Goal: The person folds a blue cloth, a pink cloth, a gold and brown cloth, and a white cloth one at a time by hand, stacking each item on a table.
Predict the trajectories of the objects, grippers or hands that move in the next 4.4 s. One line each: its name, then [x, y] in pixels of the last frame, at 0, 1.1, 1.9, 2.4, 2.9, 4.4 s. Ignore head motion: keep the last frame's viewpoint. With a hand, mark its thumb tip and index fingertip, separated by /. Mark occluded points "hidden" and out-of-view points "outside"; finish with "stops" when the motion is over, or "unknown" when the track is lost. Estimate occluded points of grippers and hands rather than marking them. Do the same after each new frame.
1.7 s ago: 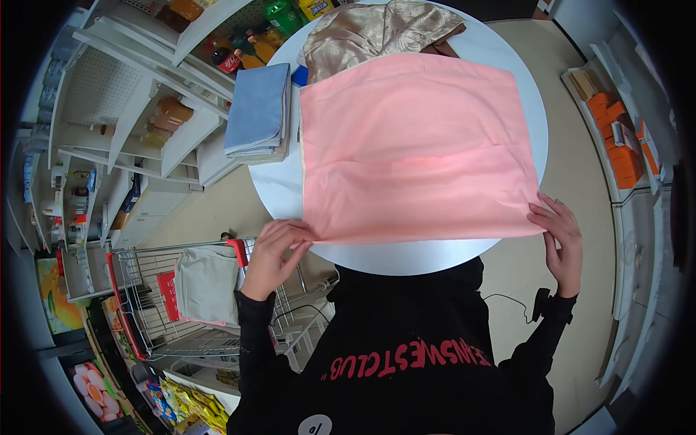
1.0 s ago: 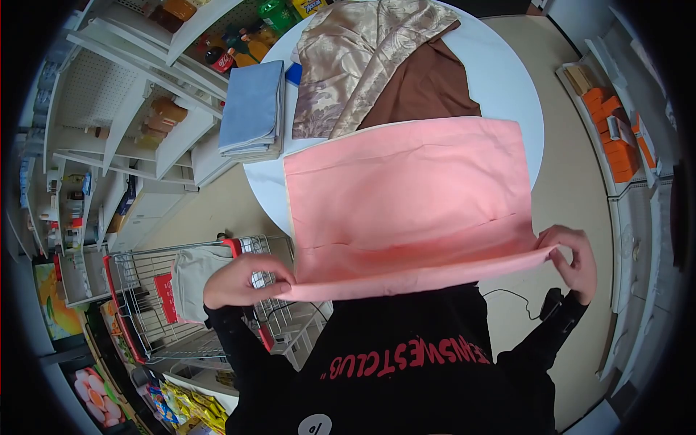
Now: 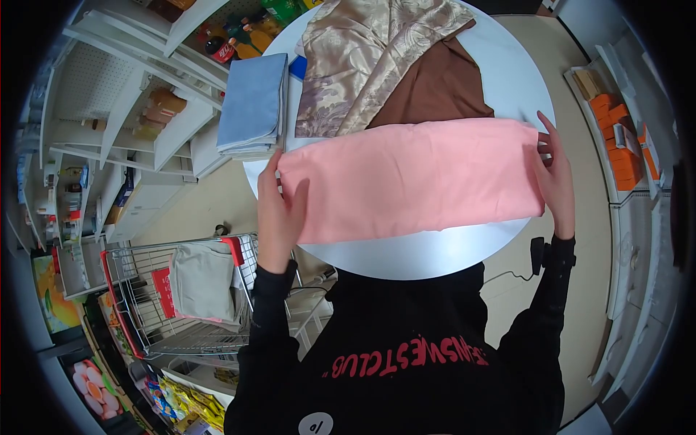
pink cloth: [411, 179] [413, 181] [398, 182] [463, 166] [463, 177] [482, 173]
left hand: [303, 185]/[278, 153] [313, 208]/[284, 194] [263, 201]/[243, 191] [463, 246]/[480, 197] [419, 230]/[441, 183] [423, 221]/[449, 205]
right hand: [530, 148]/[533, 120] [535, 190]/[543, 164] [516, 202]/[524, 178] [514, 187]/[510, 160] [521, 185]/[530, 152] [448, 230]/[455, 199]

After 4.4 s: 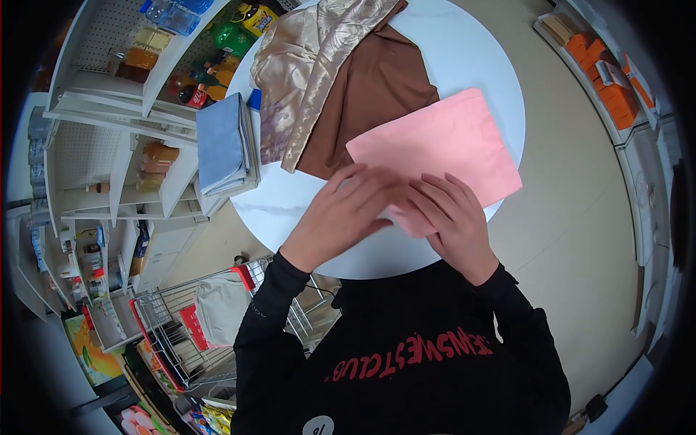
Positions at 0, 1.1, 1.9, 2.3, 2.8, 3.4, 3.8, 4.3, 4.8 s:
pink cloth: [437, 154] [419, 210] [422, 212] [417, 217] [418, 220] [414, 240] [386, 199] [397, 193] [397, 216]
left hand: [384, 217]/[403, 196] [378, 226]/[370, 234] [399, 212]/[392, 172] [392, 202]/[387, 182] [393, 196]/[391, 177] [408, 230]/[390, 204] [374, 201]/[365, 196] [374, 209]/[375, 186] [346, 182]/[373, 173]
right hand: [414, 221]/[411, 189] [463, 214]/[479, 167] [449, 211]/[447, 175] [448, 199]/[447, 181] [454, 192]/[447, 172] [441, 197]/[432, 157] [471, 189]/[480, 156] [417, 188]/[410, 163] [411, 193]/[404, 177]

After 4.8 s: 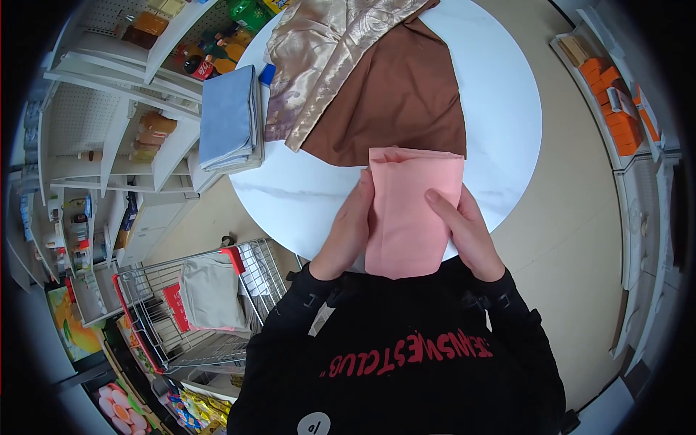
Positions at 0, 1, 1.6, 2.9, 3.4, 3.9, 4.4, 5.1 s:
pink cloth: [411, 212] [419, 229] [427, 182] [433, 162] [410, 187] [412, 200] [409, 208] [417, 228]
left hand: [364, 170]/[389, 165] [381, 209]/[372, 195] [395, 200]/[397, 178] [390, 210]/[374, 161] [386, 202]/[379, 174] [401, 224]/[393, 197] [400, 236]/[392, 201] [403, 254]/[399, 211]
right hand: [431, 190]/[422, 173] [425, 192]/[411, 181] [449, 167]/[441, 151] [448, 170]/[444, 150] [422, 201]/[418, 169] [430, 179]/[425, 162] [429, 175]/[437, 133] [430, 184]/[424, 173]

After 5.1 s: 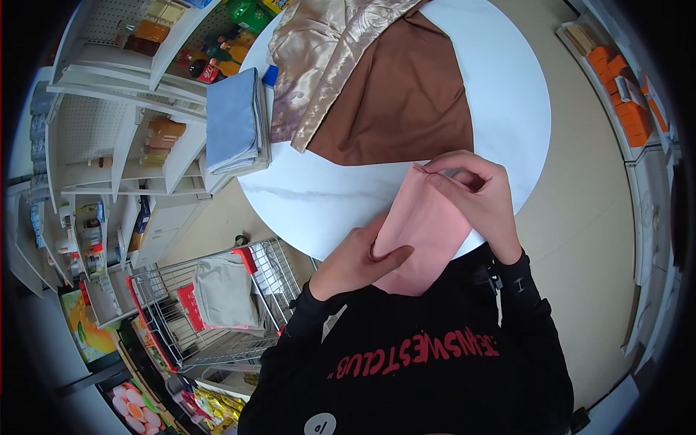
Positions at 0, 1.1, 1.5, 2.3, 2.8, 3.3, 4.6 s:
pink cloth: [422, 231] [225, 126] [227, 119] [215, 122] stops
gold and brown cloth: [370, 76] [370, 76] [370, 76] [370, 76] [371, 61] [442, 147] [426, 164]
left hand: [411, 254]/[407, 211] [210, 132]/[213, 132] [210, 130]/[205, 124] [247, 115]/[226, 88] [464, 171]/[466, 149] [363, 348]/[385, 314] [122, 320]/[108, 287]
right hand: [437, 183]/[430, 172] [453, 151]/[442, 145] [455, 152]/[440, 148] [454, 153]/[441, 152] [521, 120]/[513, 94] [615, 248]/[622, 213] unknown

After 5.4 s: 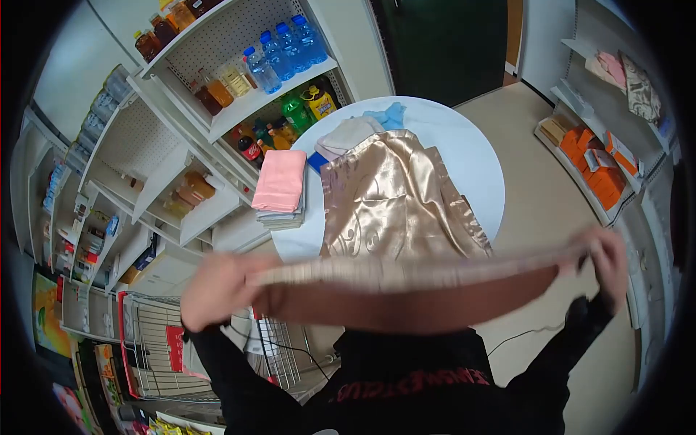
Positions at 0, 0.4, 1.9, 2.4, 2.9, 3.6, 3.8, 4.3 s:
gold and brown cloth: [405, 239] [382, 21] [415, 294] [413, 241] [404, 235] [401, 203] [407, 151] [381, 107]

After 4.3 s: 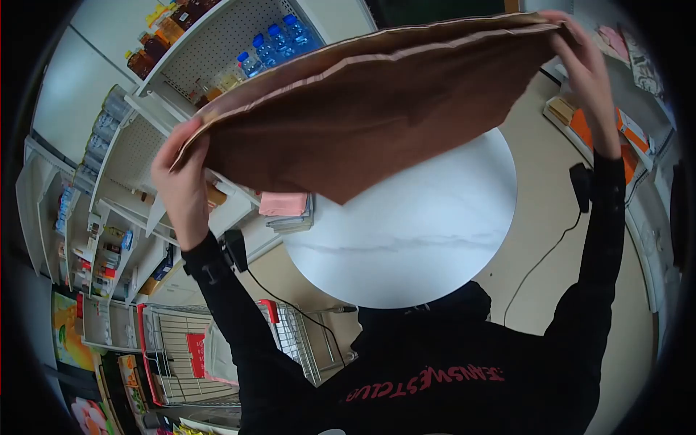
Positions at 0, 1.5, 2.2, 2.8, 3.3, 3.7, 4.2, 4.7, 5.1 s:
gold and brown cloth: [375, 103] [427, 219] [423, 216] [422, 216] [419, 213] [413, 200] [419, 154] [387, 145] [407, 144]
left hand: [199, 137]/[193, 121] [335, 215]/[336, 213] [323, 201]/[314, 194] [332, 195]/[325, 186] [317, 183]/[313, 175] [293, 182]/[286, 168] [253, 157]/[236, 131] [170, 170]/[162, 147] [226, 108]/[228, 99]
right hand: [535, 36]/[521, 17] [541, 219]/[537, 211] [555, 211]/[544, 198] [459, 124]/[464, 120] [468, 116]/[463, 121] [506, 87]/[496, 86] [596, 53]/[582, 32] unknown

